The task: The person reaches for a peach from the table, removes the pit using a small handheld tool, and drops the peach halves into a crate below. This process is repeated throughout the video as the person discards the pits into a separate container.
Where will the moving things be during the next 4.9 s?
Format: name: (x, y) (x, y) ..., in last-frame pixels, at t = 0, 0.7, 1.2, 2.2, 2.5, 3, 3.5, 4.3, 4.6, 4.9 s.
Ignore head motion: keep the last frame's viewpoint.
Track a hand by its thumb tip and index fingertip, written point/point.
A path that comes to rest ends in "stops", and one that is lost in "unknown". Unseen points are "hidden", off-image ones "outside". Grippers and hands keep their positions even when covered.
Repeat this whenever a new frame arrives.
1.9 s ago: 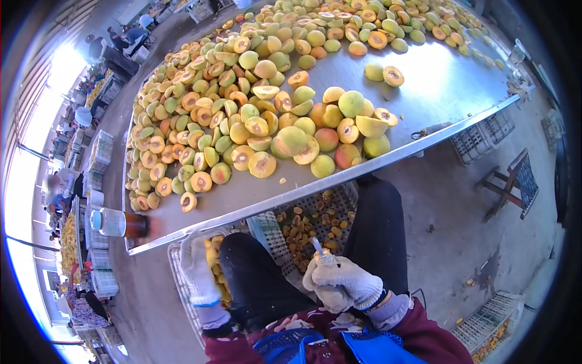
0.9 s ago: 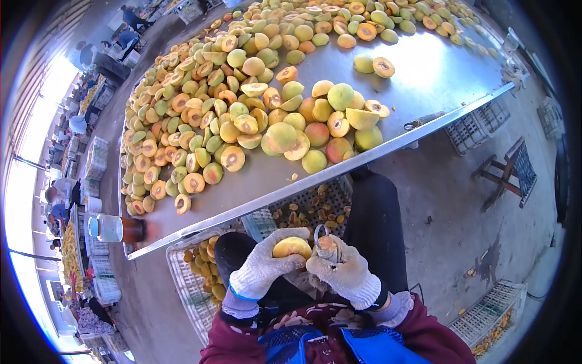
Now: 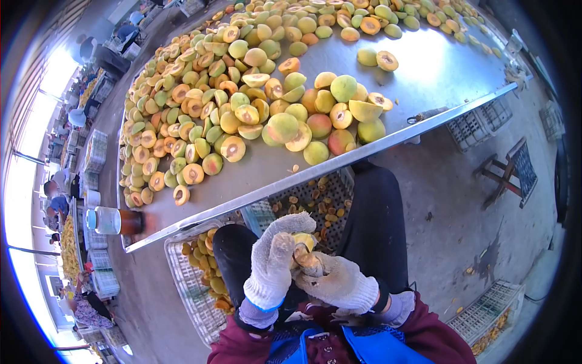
metal pitting tool: (306, 258) (309, 265) (316, 275) (320, 242) (313, 241) (331, 228) hidden hidden (250, 268) (264, 278)
yellow peach half: (302, 243) (300, 245) (319, 258) (245, 239) hidden hidden hidden hidden hidden hidden
yellow peach half: hidden hidden hidden hidden hidden hidden (248, 142) (204, 192) stops
green peach half with red blush: (283, 127) (283, 127) (283, 127) (283, 127) (283, 127) (265, 137) hidden hidden hidden (228, 186)
left hand: (280, 237)/(302, 219) (292, 234)/(303, 225) (323, 255)/(328, 243) (222, 218)/(245, 214) (216, 212)/(206, 196) (322, 140)/(320, 133) (254, 152)/(249, 136) (208, 198)/(204, 192) (210, 198)/(206, 192) (213, 198)/(207, 192)
right hand: (296, 279)/(301, 262) (301, 289)/(305, 293) (323, 298)/(312, 304) (326, 275)/(322, 285) (308, 269)/(308, 276) (325, 244)/(323, 256) (304, 254)/(320, 264) (249, 278)/(249, 280) (252, 287)/(248, 273) (262, 298)/(257, 286)

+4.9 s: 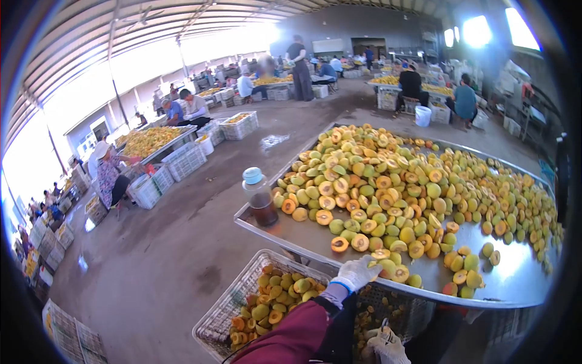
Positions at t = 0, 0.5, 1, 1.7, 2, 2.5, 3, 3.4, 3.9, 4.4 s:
metal pitting tool: (385, 331) (394, 328) (399, 334) (409, 338) (411, 341) (422, 339) (433, 317) (413, 325) (401, 331) (413, 330)
yellow peach half: (376, 261) (398, 309) (412, 318) (423, 320) hidden hidden hidden hidden hidden hidden
green peach half with red blush: (386, 268) (386, 268) (386, 268) (386, 268) (386, 268) (386, 268) (386, 268) (391, 265) (412, 315) (410, 316)
left hand: (381, 268)/(370, 260) (397, 292)/(404, 295) (412, 305)/(413, 307) (427, 318)/(425, 310) (430, 325)/(434, 318) (438, 325)/(439, 321) (358, 279)/(354, 272) (394, 272)/(394, 254) (417, 297)/(418, 303) (418, 306)/(416, 303)
right hand: (371, 343)/(368, 335) (385, 335)/(387, 333) (391, 338)/(399, 336) (399, 343)/(393, 345) (406, 351)/(398, 358) (424, 348)/(414, 351) (426, 330)/(419, 335) (402, 335)/(400, 339) (393, 336)/(393, 335) (405, 334)/(402, 334)

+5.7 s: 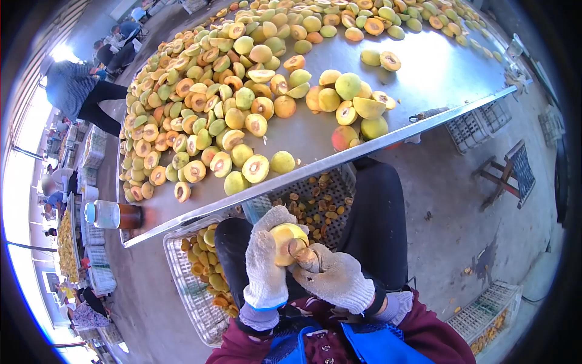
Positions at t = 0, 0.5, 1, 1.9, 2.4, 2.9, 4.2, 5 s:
metal pitting tool: (305, 255) (311, 257) (327, 257) hidden hidden hidden (308, 240) (293, 254)
green peach half with red blush: (288, 244) (302, 236) (321, 236) hidden hidden (292, 255) hidden hidden
left hand: (258, 237)/(280, 212) (285, 242)/(292, 219) (328, 239)/(323, 211) (335, 234)/(340, 218) (337, 230)/(336, 215) (314, 248)/(320, 229) (195, 230)/(185, 225) (209, 186)/(226, 171)
right hand: (294, 270)/(306, 256) (295, 276)/(300, 264) (307, 275)/(307, 274) (313, 287)/(310, 285) (322, 281)/(315, 275) (318, 298)/(328, 307) (300, 273)/(298, 278) (283, 276)/(285, 265)

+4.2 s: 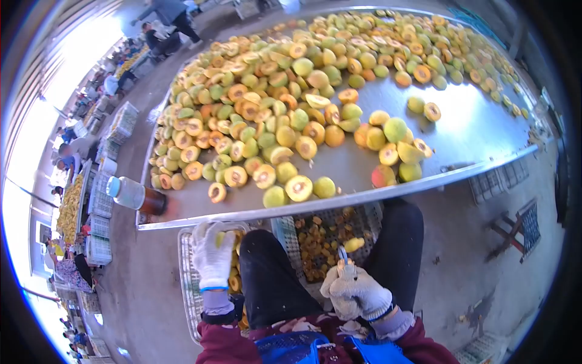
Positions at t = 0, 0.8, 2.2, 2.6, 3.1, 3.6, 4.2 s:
metal pitting tool: (345, 261) (325, 272) (375, 248) (362, 258) (324, 282) (328, 285) hidden
yellow-green peach half: (276, 197) (281, 202) (340, 270) (322, 279) (307, 269) (325, 269) hidden
left hand: (229, 233)/(219, 226) (262, 196)/(277, 185) (341, 281)/(337, 247) (321, 290)/(326, 267) (280, 260)/(307, 243) (311, 274)/(320, 247) (348, 274)/(356, 261)
right hand: (333, 289)/(327, 293) (312, 290)/(314, 280) (356, 262)/(358, 251) (345, 274)/(345, 266) (310, 298)/(322, 286) (312, 302)/(319, 294) (327, 318)/(324, 319)

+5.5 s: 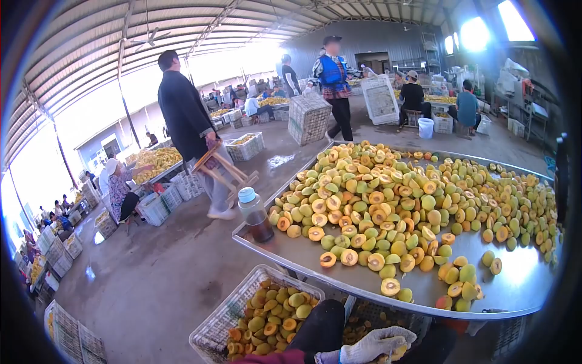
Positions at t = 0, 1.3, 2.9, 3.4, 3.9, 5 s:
pale yellow peach half: (390, 287) (390, 287) (407, 331) (403, 322) (398, 312) (405, 337)
left hand: (405, 341)/(412, 338) (341, 288)/(337, 279) (406, 333)/(409, 317) unknown
right hand: outside (380, 355)/(376, 359) (367, 359)/(370, 355) unknown

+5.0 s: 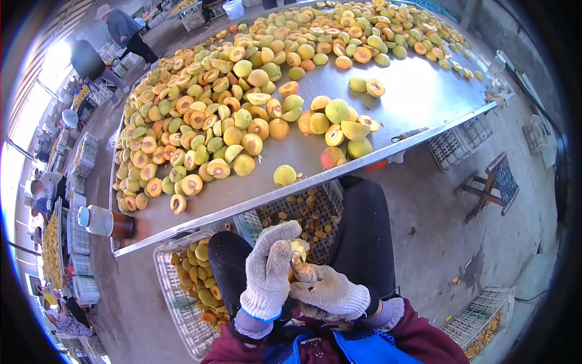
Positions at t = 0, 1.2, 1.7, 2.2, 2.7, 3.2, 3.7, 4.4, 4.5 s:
metal pitting tool: (301, 267) hidden (310, 267) (301, 260) (294, 254) (305, 253) (314, 237) (297, 260) (293, 264)
pale yellow peach half: (297, 248) hidden (313, 253) (297, 243) (263, 238) hidden hidden hidden hidden
green peach half: (285, 176) (285, 176) (285, 176) (285, 176) (285, 176) (285, 176) (270, 176) (289, 236) (266, 225)
left hand: (283, 244)/(292, 231) (314, 252)/(317, 239) (301, 239)/(319, 240) (269, 212)/(304, 215) (231, 218)/(262, 214) (261, 200)/(261, 186) (277, 185)/(271, 165) (294, 240)/(288, 219) (276, 229)/(274, 214)
right hand: (287, 291)/(291, 289) (306, 292)/(305, 300) (315, 290)/(312, 300) (316, 304)/(322, 303) (297, 283)/(303, 287) (300, 274)/(302, 276) (308, 266)/(311, 273) (283, 277)/(288, 269) (280, 279)/(289, 266)

